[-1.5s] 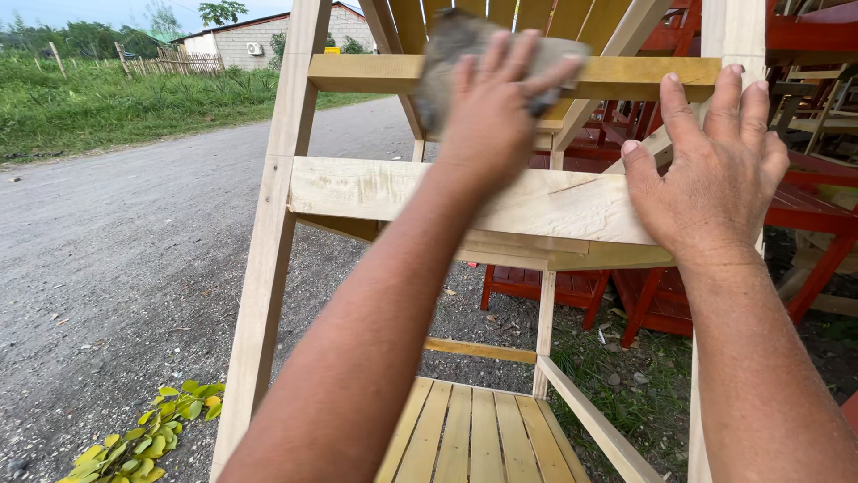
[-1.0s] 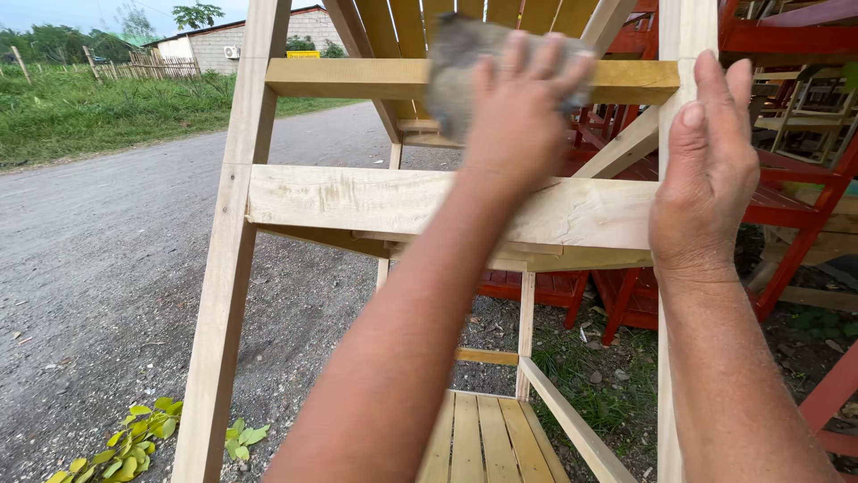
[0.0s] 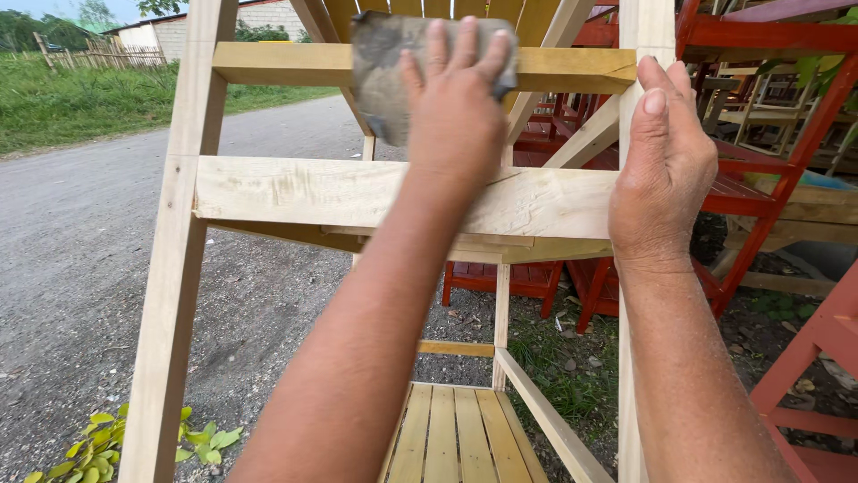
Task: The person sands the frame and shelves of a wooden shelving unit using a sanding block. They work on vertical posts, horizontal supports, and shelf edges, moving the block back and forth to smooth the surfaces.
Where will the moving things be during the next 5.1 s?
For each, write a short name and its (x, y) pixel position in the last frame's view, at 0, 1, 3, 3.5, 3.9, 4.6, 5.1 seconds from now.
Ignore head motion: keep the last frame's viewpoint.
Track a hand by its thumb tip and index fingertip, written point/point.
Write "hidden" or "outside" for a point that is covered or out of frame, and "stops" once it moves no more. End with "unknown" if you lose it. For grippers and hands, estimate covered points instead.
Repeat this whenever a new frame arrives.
worn gray-brown sandpaper sheet: (422, 75) (591, 55) outside (584, 93) (588, 91) (589, 186) (487, 198)
left hand: (480, 97)/(496, 34) (677, 75)/(676, 48) outside (670, 130)/(666, 110) (670, 134)/(664, 118) (660, 249)/(670, 210) (528, 230)/(556, 172)
right hand: (660, 95)/(646, 64) (785, 141)/(787, 85) (708, 130)/(689, 86) (769, 152)/(803, 104) (806, 168)/(805, 114) (783, 236)/(782, 171) (705, 160)/(682, 107)

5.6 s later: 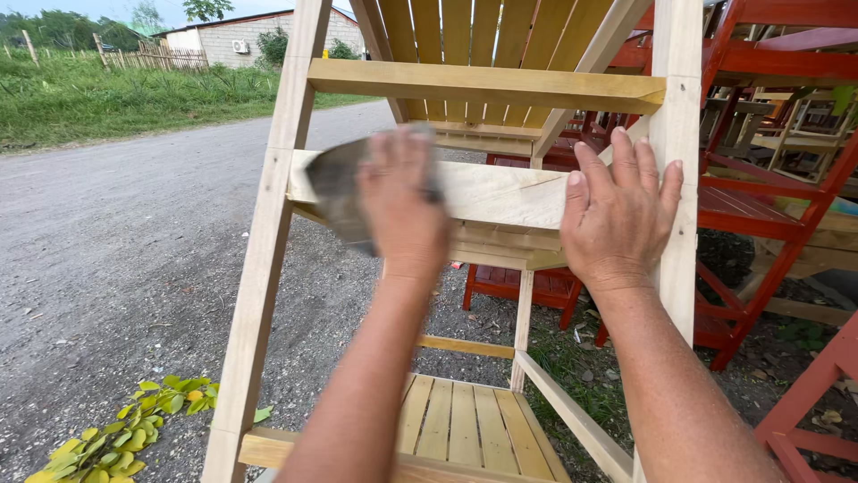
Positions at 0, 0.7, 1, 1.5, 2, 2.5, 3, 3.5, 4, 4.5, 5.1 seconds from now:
worn gray-brown sandpaper sheet: (365, 185) (439, 189) (373, 183) (535, 179) (435, 198) (306, 194) (450, 200) (475, 192) (381, 193) (527, 206) (518, 211)
left hand: (419, 174)/(425, 120) (485, 192)/(496, 138) (411, 193)/(437, 150) (576, 204)/(592, 157) (488, 214)/(493, 152) (363, 179)/(352, 138) (499, 215)/(507, 168) (514, 222)/(529, 163) (440, 205)/(433, 149) (573, 234)/(600, 189) (557, 250)/(594, 201)
right hand: (576, 177)/(583, 149) (578, 182)/(594, 162) (582, 185)/(594, 160) (609, 169)/(604, 153) (614, 179)/(625, 126) (603, 186)/(613, 137) (609, 186)/(610, 143) (594, 188)/(600, 150) (702, 198)/(694, 157) (682, 206)/(686, 164) (656, 206)/(653, 169)

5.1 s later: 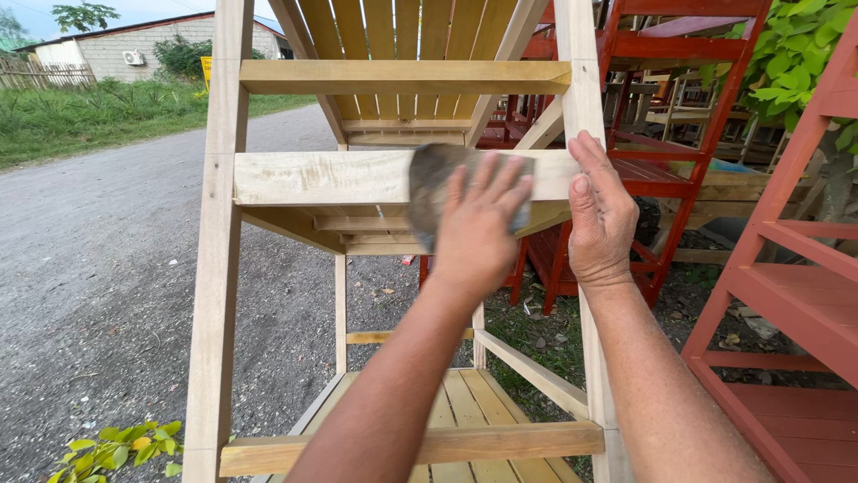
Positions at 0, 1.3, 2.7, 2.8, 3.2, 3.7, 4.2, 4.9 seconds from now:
worn gray-brown sandpaper sheet: (461, 196) (367, 201) (267, 209) (228, 215) (407, 193) (282, 207) (247, 206) (429, 193)
left hand: (501, 227)/(527, 178) (424, 209)/(436, 161) (336, 204)/(336, 159) (292, 186)/(288, 153) (461, 212)/(474, 159) (342, 190)/(343, 154) (313, 181)/(302, 146) (481, 216)/(489, 168)
right hand: (579, 174)/(572, 143) (580, 175)/(566, 145) (564, 179)/(551, 151) (556, 182)/(544, 153) (539, 183)/(535, 165) (545, 183)/(539, 168) (552, 180)/(542, 161) (567, 180)/(558, 153)

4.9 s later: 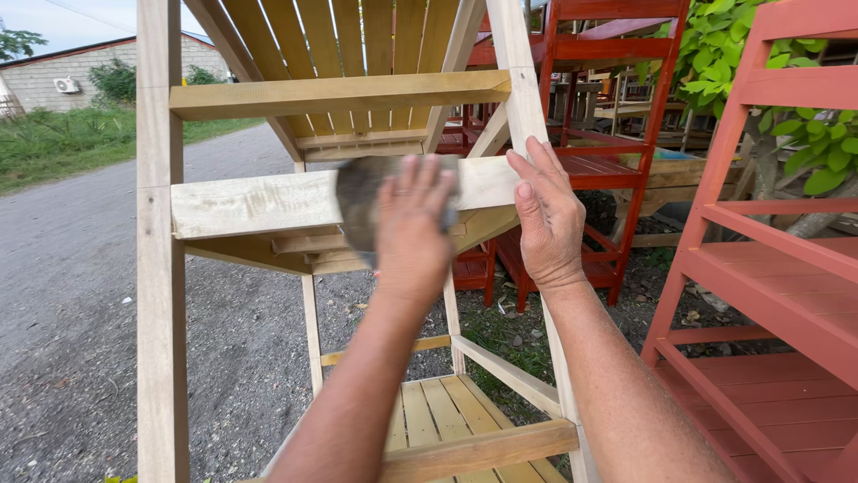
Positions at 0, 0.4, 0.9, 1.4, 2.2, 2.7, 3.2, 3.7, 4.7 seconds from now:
worn gray-brown sandpaper sheet: (389, 205) (194, 236) (167, 237) (464, 192) (219, 248) (249, 218) (222, 222) (222, 235) (428, 200)
left hand: (444, 223)/(447, 175) (269, 202)/(262, 169) (240, 193)/(227, 168) (526, 209)/(522, 161) (290, 220)/(278, 176) (315, 204)/(316, 164) (283, 219)/(277, 165) (289, 234)/(277, 176) (494, 213)/(481, 167)
right hand: (520, 183)/(511, 156) (512, 184)/(500, 161) (510, 185)/(497, 165) (546, 178)/(539, 137) (474, 207)/(472, 162) (473, 209)/(484, 159) (343, 252)/(334, 196) (462, 236)/(460, 184) (504, 214)/(499, 180)

